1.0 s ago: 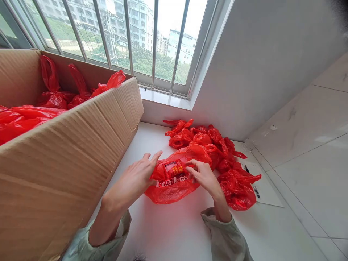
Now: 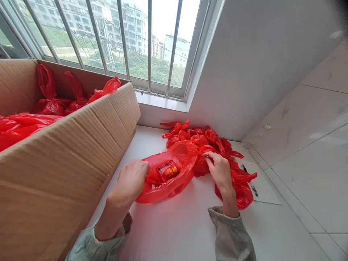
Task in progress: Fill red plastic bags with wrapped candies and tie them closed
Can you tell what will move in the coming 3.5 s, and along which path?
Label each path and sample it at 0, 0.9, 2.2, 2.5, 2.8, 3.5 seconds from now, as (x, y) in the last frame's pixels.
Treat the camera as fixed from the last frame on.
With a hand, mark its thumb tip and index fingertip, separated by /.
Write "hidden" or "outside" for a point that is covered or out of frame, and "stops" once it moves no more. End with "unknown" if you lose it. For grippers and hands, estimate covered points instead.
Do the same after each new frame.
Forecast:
red plastic bag: (167, 175) (165, 175) (174, 192) (172, 193) (175, 185) (172, 188)
left hand: (141, 171)/(146, 181) (131, 159)/(130, 170) unknown
right hand: (207, 156)/(202, 155) (210, 136)/(201, 135) (189, 161)/(186, 155) (191, 164)/(192, 167) (189, 186)/(188, 186) (180, 166)/(175, 166)

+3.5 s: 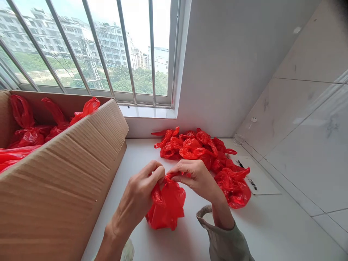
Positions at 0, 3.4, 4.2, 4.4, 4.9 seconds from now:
red plastic bag: (165, 203) (56, 130) stops
red plastic bag: (234, 186) (226, 184) (170, 188) (164, 190) (171, 194)
left hand: (154, 179)/(157, 189) (153, 227)/(157, 200) (164, 190)/(161, 183) (161, 186)/(157, 186) (166, 186)/(163, 190)
right hand: (172, 178)/(166, 179) (225, 165)/(229, 158) (182, 177)/(184, 178) (172, 200)/(175, 198) (169, 182)/(166, 180)

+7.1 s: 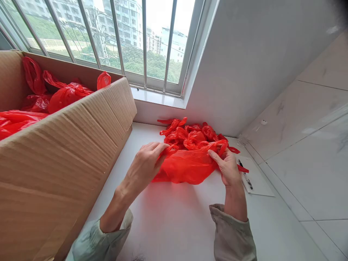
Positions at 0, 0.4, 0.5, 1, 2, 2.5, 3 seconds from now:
red plastic bag: (186, 165) (182, 167) (182, 169) (185, 170) (176, 175) (179, 174) (178, 172)
left hand: (167, 153)/(171, 150) (140, 155)/(153, 144) (143, 161)/(159, 145) (176, 172)/(178, 177) (175, 178)/(179, 190) (157, 187)/(167, 179) (157, 184)/(164, 164)
right hand: (210, 150)/(212, 148) (216, 152)/(223, 139) (214, 155)/(225, 137) (196, 166)/(191, 172) (174, 203)/(176, 198) (194, 163)/(195, 176) (195, 182)/(191, 164)

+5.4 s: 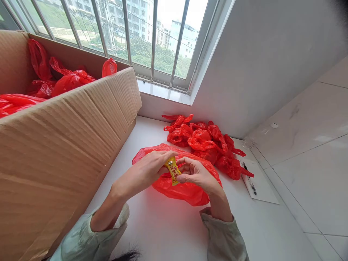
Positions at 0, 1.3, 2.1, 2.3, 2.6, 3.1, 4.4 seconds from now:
yellow wrapped candy: (173, 170) (178, 165) (177, 166) (177, 166) (180, 176) (185, 167) (189, 171)
left hand: (173, 167)/(182, 165) (179, 154)/(178, 151) (185, 167)/(184, 157) (184, 166)/(183, 152) (185, 178)/(187, 154) (183, 176)/(190, 155) (192, 177)/(187, 179)
right hand: (177, 179)/(175, 167) (181, 179)/(180, 161) (179, 179)/(179, 161) (178, 180)/(179, 161) (182, 171)/(180, 166) (188, 164)/(189, 164) (194, 158)/(192, 161)

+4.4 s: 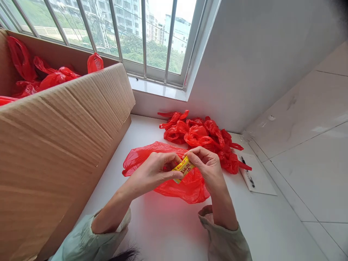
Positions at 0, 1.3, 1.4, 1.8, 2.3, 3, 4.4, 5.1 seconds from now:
yellow wrapped candy: (183, 168) (183, 163) (183, 163) (186, 162) (181, 171) hidden (183, 176) (183, 176)
left hand: (186, 175)/(181, 176) (182, 174)/(180, 172) (182, 174)/(181, 172) (174, 159)/(175, 157) (165, 156)/(173, 158) (166, 159)/(172, 163) (180, 166)/(178, 163) (174, 158)/(169, 167)
right hand: (187, 155)/(186, 159) (183, 156)/(184, 157) (184, 156)/(184, 155) (184, 164)/(182, 160) (188, 167)/(181, 164) unknown

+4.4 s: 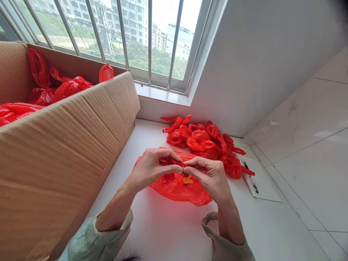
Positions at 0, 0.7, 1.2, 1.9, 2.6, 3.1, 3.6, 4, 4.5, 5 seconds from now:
dark red and gold candy packet: (177, 165) (179, 171) (183, 166) (182, 170) (185, 163) hidden hidden hidden hidden hidden
red packet with white heart: (167, 176) (167, 176) (167, 176) (167, 176) (167, 176) (167, 176) (167, 169) (178, 165) (182, 163) (189, 163)
left hand: (185, 169)/(183, 166) (179, 161)/(175, 170) (180, 163)/(177, 166) (180, 157)/(173, 167) (176, 162)/(175, 166) (167, 156)/(173, 164) (168, 158)/(172, 169) (177, 159)/(175, 163) (176, 172)/(174, 174) (182, 173)/(185, 174)
right hand: (186, 169)/(182, 170) (184, 166)/(182, 170) (186, 160)/(187, 161) (180, 171)/(182, 165) (186, 160)/(186, 161) (181, 164)/(175, 167) (170, 175)/(167, 171) (181, 171)/(175, 162) (189, 162)/(190, 158) (196, 157)/(191, 158)

